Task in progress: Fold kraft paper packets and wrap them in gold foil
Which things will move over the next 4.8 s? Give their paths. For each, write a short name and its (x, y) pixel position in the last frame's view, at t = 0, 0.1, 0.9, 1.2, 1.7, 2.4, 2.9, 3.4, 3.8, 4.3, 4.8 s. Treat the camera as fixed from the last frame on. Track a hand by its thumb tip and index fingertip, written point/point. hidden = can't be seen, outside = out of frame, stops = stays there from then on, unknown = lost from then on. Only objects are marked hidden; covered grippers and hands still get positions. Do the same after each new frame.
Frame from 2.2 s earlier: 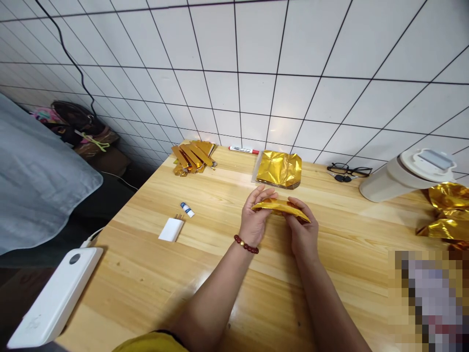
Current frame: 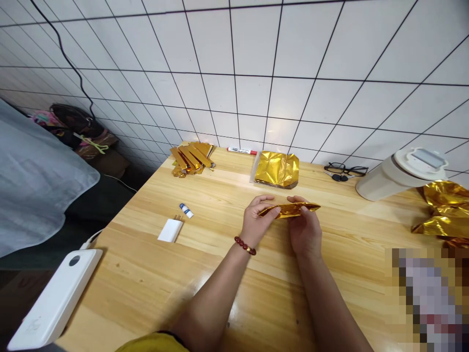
folded gold foil paper ingot: (289, 209) (288, 209) (280, 205) (283, 207) (286, 208) (281, 207) (279, 207) (282, 205) (275, 202) (279, 204) (273, 202)
left hand: (281, 208)/(282, 209) (280, 207)/(280, 207) (270, 198)/(272, 193) (272, 200)/(273, 190) (276, 202)/(278, 194) (270, 198)/(273, 193) (270, 198)/(273, 192) (268, 196)/(271, 192) (260, 193)/(265, 190) (266, 196)/(264, 192) (270, 204)/(260, 187)
right hand: (302, 206)/(298, 199) (299, 207)/(296, 200) (294, 208)/(289, 199) (302, 205)/(296, 197) (304, 204)/(298, 197) (294, 205)/(291, 198) (291, 206)/(290, 198) (299, 206)/(297, 196) (294, 206)/(289, 199) (296, 206)/(295, 199) (286, 208)/(286, 200)

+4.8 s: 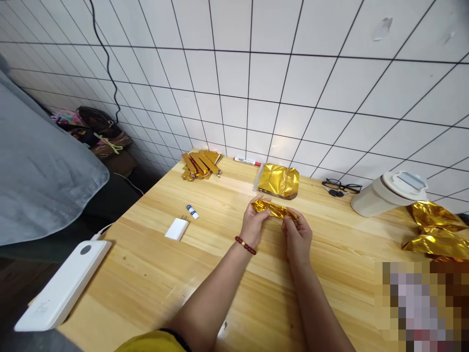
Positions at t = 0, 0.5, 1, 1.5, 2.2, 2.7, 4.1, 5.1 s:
folded gold foil paper ingot: (274, 209) (263, 206) (269, 207) (272, 207) (271, 208) (272, 209) (278, 212) (286, 213)
left hand: (272, 211)/(264, 195) (263, 205)/(257, 191) (270, 216)/(265, 194) (265, 200)/(267, 202) (271, 205)/(270, 206) (258, 198)/(262, 201) (271, 204)/(272, 204) (274, 207)/(277, 201)
right hand: (286, 216)/(286, 209) (275, 218)/(279, 207) (280, 215)/(283, 211) (287, 213)/(285, 215) (281, 216)/(280, 213) (285, 213)/(279, 219) (291, 212)/(289, 207) (302, 212)/(294, 206)

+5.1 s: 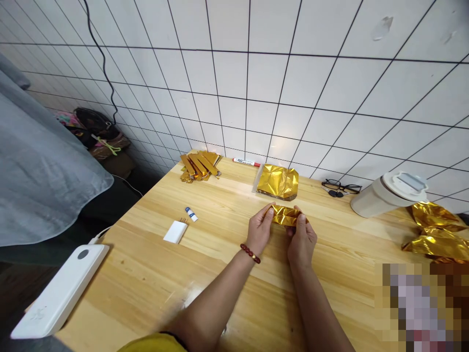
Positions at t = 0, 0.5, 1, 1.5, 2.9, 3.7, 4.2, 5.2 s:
folded gold foil paper ingot: (285, 215) (284, 215) (284, 215) (282, 215) (268, 250) (274, 272) outside (312, 323)
left hand: (274, 209)/(276, 203) (270, 208)/(274, 203) (271, 208)/(274, 204) (269, 206)/(273, 204) (251, 199)/(258, 198) (237, 206)/(253, 205) (263, 218)/(266, 212) (287, 255)/(290, 236)

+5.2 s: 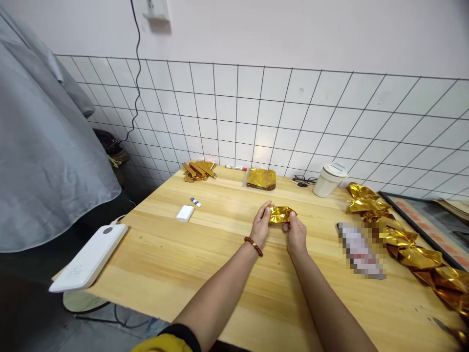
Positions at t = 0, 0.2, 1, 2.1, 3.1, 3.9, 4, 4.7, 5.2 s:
folded gold foil paper ingot: (280, 214) (281, 215) (282, 217) (449, 250) (449, 250) hidden hidden hidden hidden
gold foil sheet with kraft back: (260, 177) (260, 177) (260, 177) (260, 177) (260, 177) (260, 177) (262, 177) (253, 171) (260, 225)
left hand: (269, 208)/(271, 202) (271, 209)/(273, 202) (268, 206)/(269, 202) (255, 203)/(264, 205) (261, 207)/(263, 205) (254, 186)/(258, 183) (256, 187)/(259, 183) (247, 171)/(246, 170) (250, 221)/(244, 208)
right hand: (292, 212)/(287, 226) (290, 213)/(287, 227) (294, 213)/(289, 228) (436, 237)/(428, 250) unknown

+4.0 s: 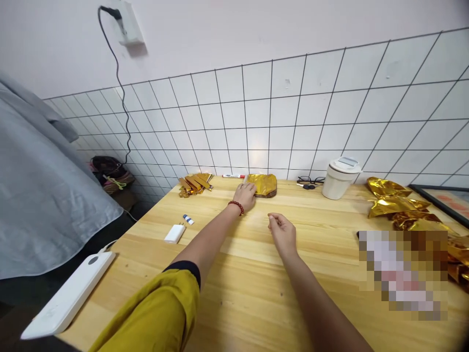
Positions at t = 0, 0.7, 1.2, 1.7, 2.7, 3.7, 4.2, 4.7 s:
gold foil sheet with kraft back: (261, 184) (248, 179) (258, 242) (256, 259) (258, 256) (249, 239) (251, 243) (269, 233)
left hand: (254, 196)/(258, 191) (239, 179)/(240, 178) (243, 239)/(238, 223) (239, 260)/(238, 232) (242, 258)/(241, 231) (237, 244)/(224, 216) (238, 245)/(233, 223) (243, 241)/(238, 211)
right hand: (270, 215)/(267, 215) (271, 215)/(267, 215) (279, 215)/(275, 211) (272, 246)/(278, 230) (273, 246)/(277, 231) (275, 250)/(278, 236) (267, 259)/(264, 253) (281, 241)/(279, 237)

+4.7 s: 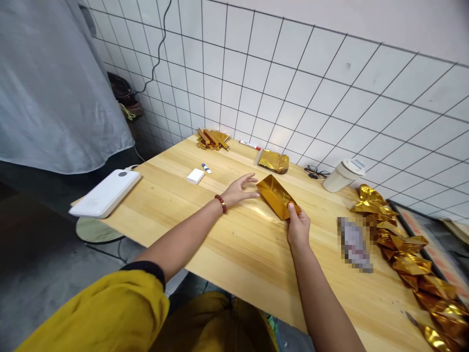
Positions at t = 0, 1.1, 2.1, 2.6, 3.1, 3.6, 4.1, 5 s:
gold foil sheet with kraft back: (278, 197) (266, 190) (265, 200) (266, 206) (265, 205) (266, 204) (263, 193) (263, 208)
left hand: (260, 195)/(257, 173) (253, 185)/(255, 183) (257, 213)/(262, 205) (258, 201)/(262, 194) (253, 202)/(259, 202) (256, 199)/(259, 201) (256, 184)/(257, 184) (259, 198)/(262, 191)
right hand: (290, 203)/(286, 201) (282, 209)/(286, 208) (293, 207)/(297, 204) (268, 217)/(278, 197) (277, 213)/(275, 206) (278, 211)/(277, 204) (277, 210)/(277, 210) (281, 207)/(278, 207)

